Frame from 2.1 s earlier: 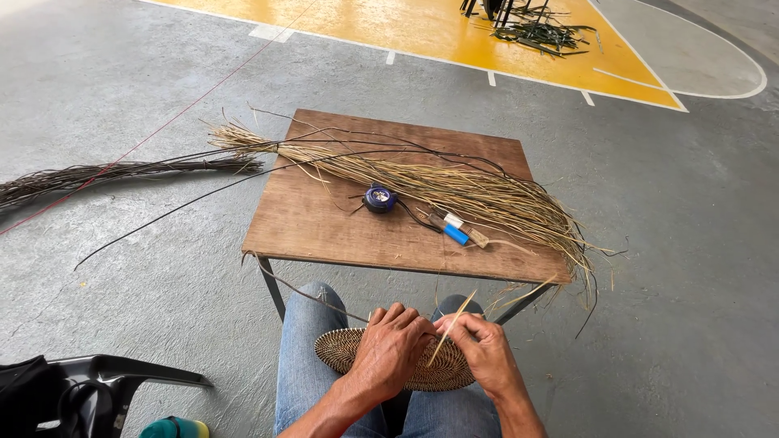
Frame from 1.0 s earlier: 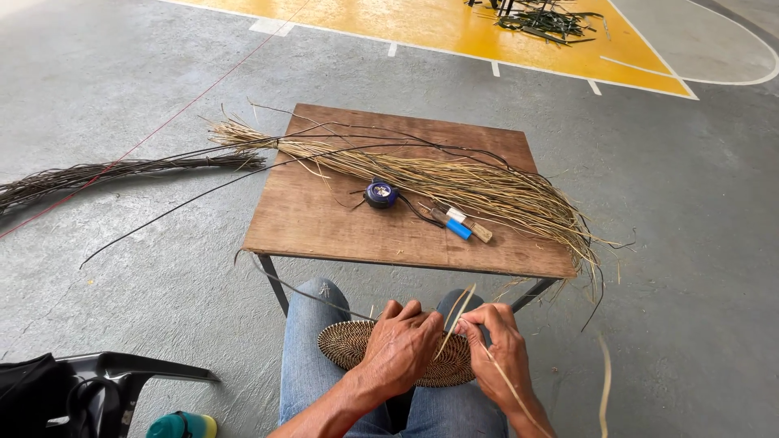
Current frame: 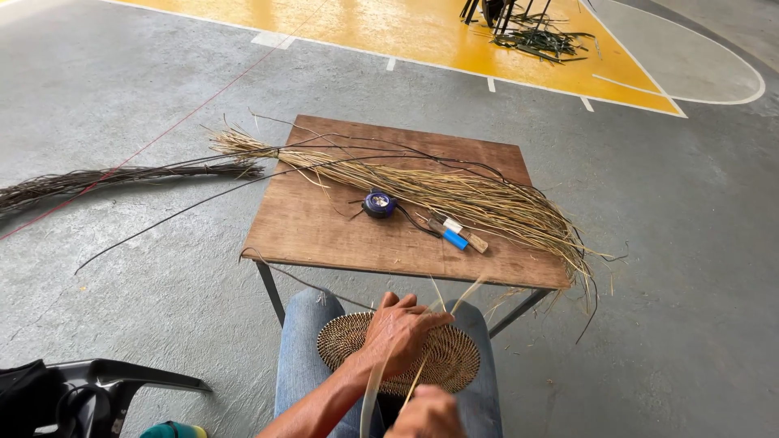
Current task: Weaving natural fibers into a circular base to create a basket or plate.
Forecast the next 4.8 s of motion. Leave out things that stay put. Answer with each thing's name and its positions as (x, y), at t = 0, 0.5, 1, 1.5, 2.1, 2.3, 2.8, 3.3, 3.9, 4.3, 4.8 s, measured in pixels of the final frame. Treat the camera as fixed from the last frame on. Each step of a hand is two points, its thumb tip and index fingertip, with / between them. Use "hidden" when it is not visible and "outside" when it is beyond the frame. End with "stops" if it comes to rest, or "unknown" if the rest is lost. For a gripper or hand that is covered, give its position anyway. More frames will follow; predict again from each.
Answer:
pale fiber weaving strand: (416, 380) (461, 305) (437, 347) (460, 298) (446, 338) (449, 300) (438, 383) (461, 371) (500, 313) (431, 271) (430, 320)
left hand: (430, 336)/(447, 313) (439, 339)/(448, 314) (437, 330)/(450, 311) (433, 335)/(451, 313) (427, 330)/(450, 314) (435, 334)/(451, 314) (435, 336)/(450, 318) (435, 323)/(429, 321) (425, 328)/(443, 314) (431, 319)/(447, 313) (429, 332)/(446, 312)
right hand: (424, 372)/(425, 366) (428, 350)/(442, 332) (427, 363)/(420, 368) (404, 383)/(417, 372) (395, 423)/(394, 395) (429, 378)/(420, 356) (444, 360)/(442, 352) (443, 337)/(448, 324) (441, 295)/(445, 299) (458, 323)/(460, 313) (427, 363)/(416, 360)

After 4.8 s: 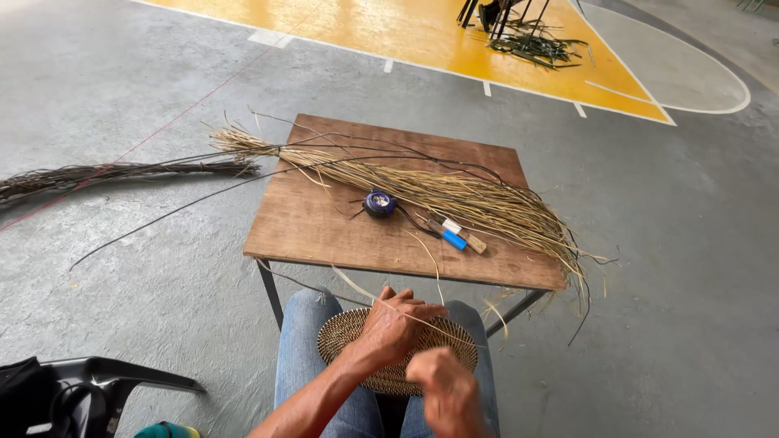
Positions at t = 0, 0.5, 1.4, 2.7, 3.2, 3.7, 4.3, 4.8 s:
oval woven basket base: (397, 352) (394, 360) (395, 362) (392, 381) (393, 373) (396, 366) (389, 360) (392, 358)
pale fiber weaving strand: (428, 326) (394, 350) (434, 329) (469, 402) (441, 381) (455, 362) (456, 325) (453, 313)
left hand: (427, 338)/(444, 319) (422, 342)/(430, 338) (418, 350)/(433, 324) (421, 399)/(411, 381) (431, 386)/(410, 379) (427, 361)/(422, 354) (424, 341)/(434, 328) (424, 339)/(442, 322)
right hand: (425, 368)/(415, 366) (405, 316)/(401, 299) (444, 323)/(441, 320) (446, 400)/(441, 390) (444, 387)/(439, 378) (439, 372)/(441, 355) (452, 319)/(453, 325) (441, 311)/(444, 317)

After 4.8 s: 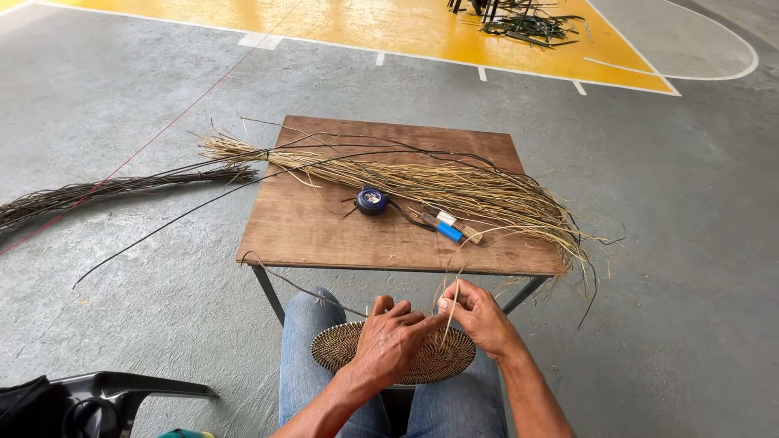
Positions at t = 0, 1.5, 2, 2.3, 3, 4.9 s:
pale fiber weaving strand: (453, 304) (449, 285) (438, 313) (471, 395) (405, 348) hidden
left hand: (424, 332)/(442, 315) (427, 319)/(443, 309) (430, 325)/(443, 307) (431, 328)/(443, 306) (429, 318)/(423, 313) (423, 319)/(437, 306)
right hand: (441, 304)/(445, 309) (405, 403)/(400, 390) (423, 381)/(417, 351) (440, 351)/(429, 339) (425, 340)/(434, 319) unknown

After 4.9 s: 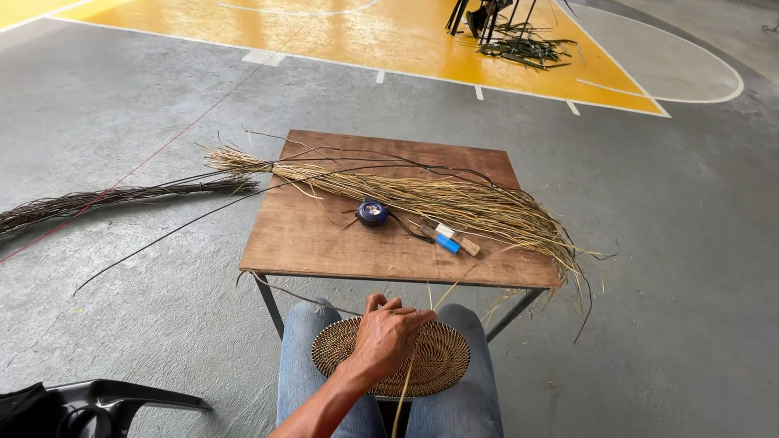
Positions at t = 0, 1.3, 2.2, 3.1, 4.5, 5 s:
pale fiber weaving strand: hidden (427, 338) (431, 331) (438, 306) (413, 365) (435, 299)
left hand: (420, 330)/(434, 318) (418, 344)/(427, 325) (416, 343)/(418, 335) (427, 338)/(432, 330) (425, 323)/(433, 316) (426, 332)/(433, 321)

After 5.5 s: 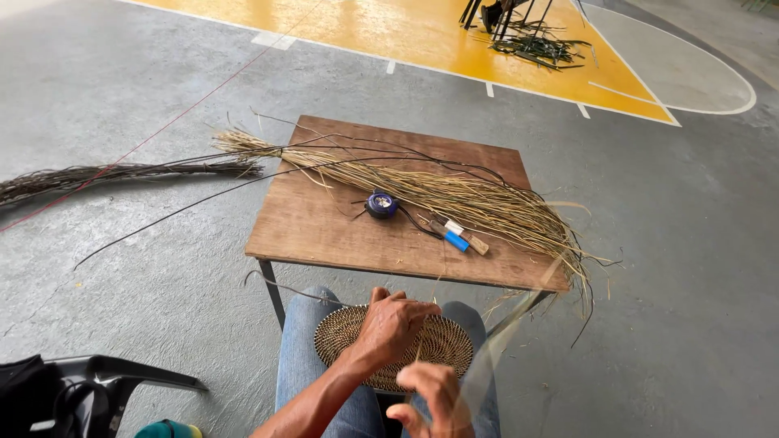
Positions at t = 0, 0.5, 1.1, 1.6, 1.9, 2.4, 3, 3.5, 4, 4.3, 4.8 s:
oval woven basket base: (394, 349) (396, 347) (393, 350) (397, 355) (399, 353) (396, 349) (399, 352) (396, 359) (395, 359) stops
pale fiber weaving strand: (481, 365) (435, 291) (407, 362) (437, 281) (446, 263) (439, 274) (414, 350) (426, 316) (431, 339) (418, 323) (446, 324)
left hand: (430, 318)/(439, 312) (432, 320)/(440, 311) (427, 312)/(425, 308) (433, 321)/(427, 325) (426, 324)/(437, 319) (424, 315)/(434, 309) (422, 318)/(430, 314) (424, 345)/(435, 315) (422, 343)/(426, 322) (420, 342)/(423, 329) (405, 348)/(408, 335)
right hand: (389, 408)/(402, 395) (424, 347)/(422, 337) (419, 364)/(436, 327) (443, 311)/(447, 311) (436, 293)/(439, 296) (428, 324)/(432, 315) (392, 386)/(389, 372) (435, 308)/(430, 307) (435, 321)/(431, 320) (437, 321)/(432, 322) (443, 354)/(435, 339)

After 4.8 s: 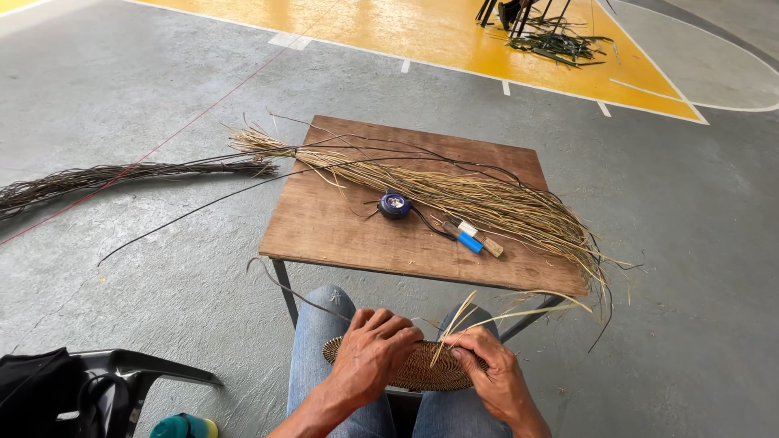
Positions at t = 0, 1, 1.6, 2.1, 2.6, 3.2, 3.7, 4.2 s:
oval woven basket base: (403, 364) (403, 355) (404, 357) (402, 359) (406, 355) (406, 345) stops
pale fiber weaving strand: (455, 324) (468, 329) (466, 316) (473, 328) (466, 293) (421, 345) (411, 302) (411, 367)
left hand: (415, 346)/(418, 334) (431, 336)/(430, 334) (436, 342)/(429, 337) (437, 340)/(430, 340) (426, 338)/(447, 324) (434, 320)/(441, 310) (432, 328)/(443, 308) (432, 314)/(445, 305)
right hand: (452, 354)/(445, 339) (448, 347)/(449, 323) (452, 326)/(453, 327) (452, 330)/(454, 328) (444, 301)/(445, 300) (397, 397)/(405, 387) (426, 345)/(423, 330) (397, 410)/(391, 402)

